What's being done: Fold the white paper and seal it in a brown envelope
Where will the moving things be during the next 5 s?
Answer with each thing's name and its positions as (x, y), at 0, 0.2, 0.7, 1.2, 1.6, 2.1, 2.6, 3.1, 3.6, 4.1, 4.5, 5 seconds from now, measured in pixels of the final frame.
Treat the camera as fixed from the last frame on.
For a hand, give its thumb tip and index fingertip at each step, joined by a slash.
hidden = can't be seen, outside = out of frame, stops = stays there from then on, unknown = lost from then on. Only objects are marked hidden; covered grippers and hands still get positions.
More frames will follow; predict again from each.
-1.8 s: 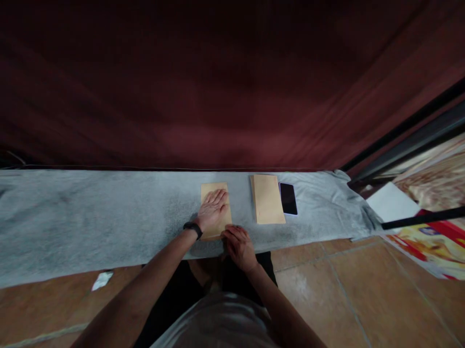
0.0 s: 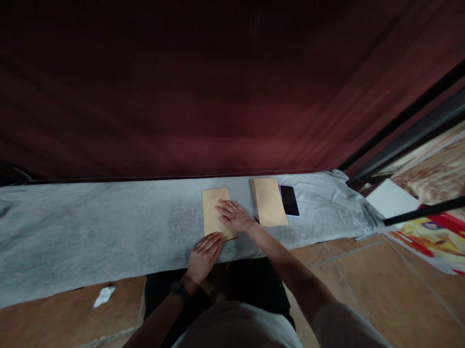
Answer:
left hand: (220, 247)/(226, 242) (220, 247)/(225, 243) (219, 247)/(224, 244) (220, 248)/(223, 244) (220, 248)/(223, 245) (220, 248)/(223, 245) (220, 244)/(222, 240) (219, 247)/(223, 241) (224, 257)/(223, 239) (221, 257)/(222, 240) (218, 260)/(217, 242) (213, 244)/(211, 234)
right hand: (221, 220)/(216, 210) (220, 213)/(217, 201) (216, 230)/(208, 221) (215, 231)/(208, 221) (219, 215)/(215, 205) (232, 238)/(227, 228) (234, 237)/(231, 236) (226, 255)/(223, 242) (233, 252)/(231, 238) (233, 252)/(230, 239) (227, 255)/(223, 242) (230, 252)/(224, 240)

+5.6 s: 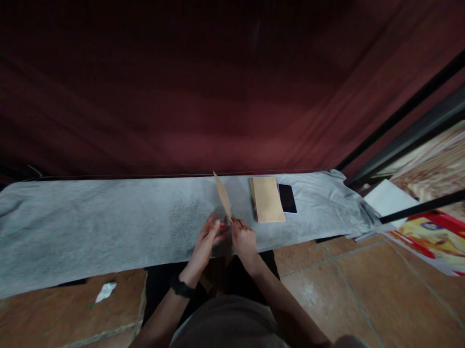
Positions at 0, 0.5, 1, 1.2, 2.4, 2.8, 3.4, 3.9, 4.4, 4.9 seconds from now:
brown envelope: (223, 197) (222, 209) (217, 212) stops
left hand: (219, 224)/(217, 216) (226, 232)/(222, 232) (206, 231)/(200, 228) (214, 223)/(211, 215) (227, 231)/(232, 219) (225, 249)/(230, 234) (227, 249)/(231, 238) (231, 242)/(236, 234) (224, 239)/(232, 234) (224, 241)/(229, 238)
right hand: (234, 226)/(229, 224) (229, 231)/(226, 236) (225, 248)/(223, 232) (224, 248)/(223, 232) (232, 246)/(224, 234) (235, 246)/(225, 237) (225, 228)/(219, 222) (222, 210)/(219, 200) (229, 213)/(224, 204) (227, 217)/(223, 208)

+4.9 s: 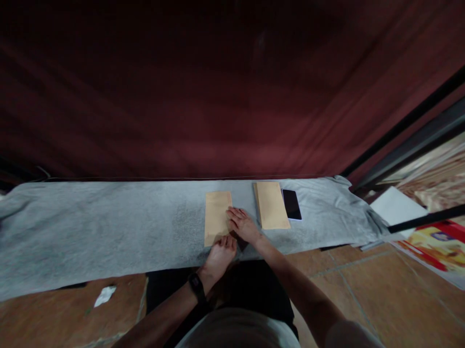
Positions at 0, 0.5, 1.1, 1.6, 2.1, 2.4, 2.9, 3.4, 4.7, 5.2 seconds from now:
left hand: (227, 247)/(232, 243) (227, 226)/(231, 213) (231, 222)/(234, 210) (226, 257)/(234, 240) (226, 260)/(232, 242) (226, 259)/(233, 242) (226, 260)/(233, 243) (226, 247)/(228, 230) (221, 241)/(224, 227) (223, 250)/(231, 237)
right hand: (231, 222)/(226, 213) (234, 242)/(228, 232) (235, 244)/(228, 235) (244, 255)/(235, 242) (232, 241)/(226, 230) (228, 223)/(224, 211) (229, 230)/(225, 217) (231, 256)/(226, 240) (233, 246)/(227, 238) (228, 218)/(225, 208)

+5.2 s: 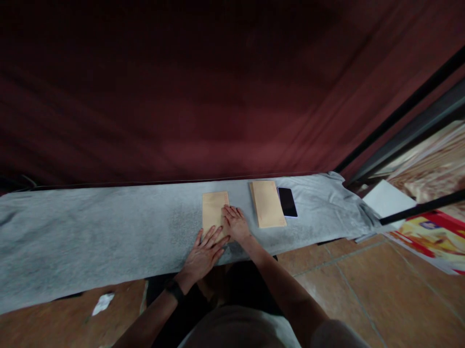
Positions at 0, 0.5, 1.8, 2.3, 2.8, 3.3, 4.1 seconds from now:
left hand: (221, 251)/(229, 238) (219, 247)/(226, 237) (222, 241)/(224, 226) (216, 234)/(216, 230) (226, 240)/(224, 234) (223, 241)/(215, 237) (241, 224)/(238, 210)
right hand: (225, 219)/(222, 210) (226, 233)/(221, 222) (232, 227)/(230, 224) (231, 228)/(232, 228) (234, 234)/(235, 235) (239, 235)/(240, 232) (230, 254)/(228, 242)

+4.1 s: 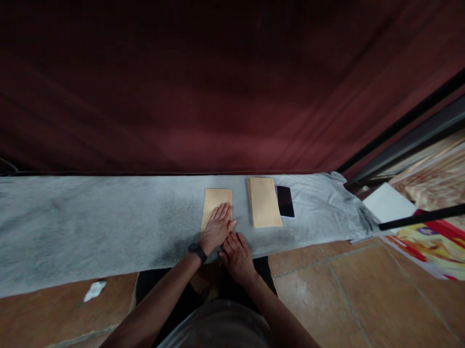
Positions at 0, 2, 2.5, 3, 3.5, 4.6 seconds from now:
left hand: (235, 222)/(233, 208) (211, 242)/(206, 222) (208, 228)/(214, 232) (213, 253)/(216, 245) (206, 258)/(211, 238) (219, 218)/(217, 205)
right hand: (221, 253)/(220, 240) (230, 230)/(230, 221) (218, 239)/(213, 227) (220, 252)/(216, 239) (213, 261)/(211, 245) (218, 255)/(214, 242)

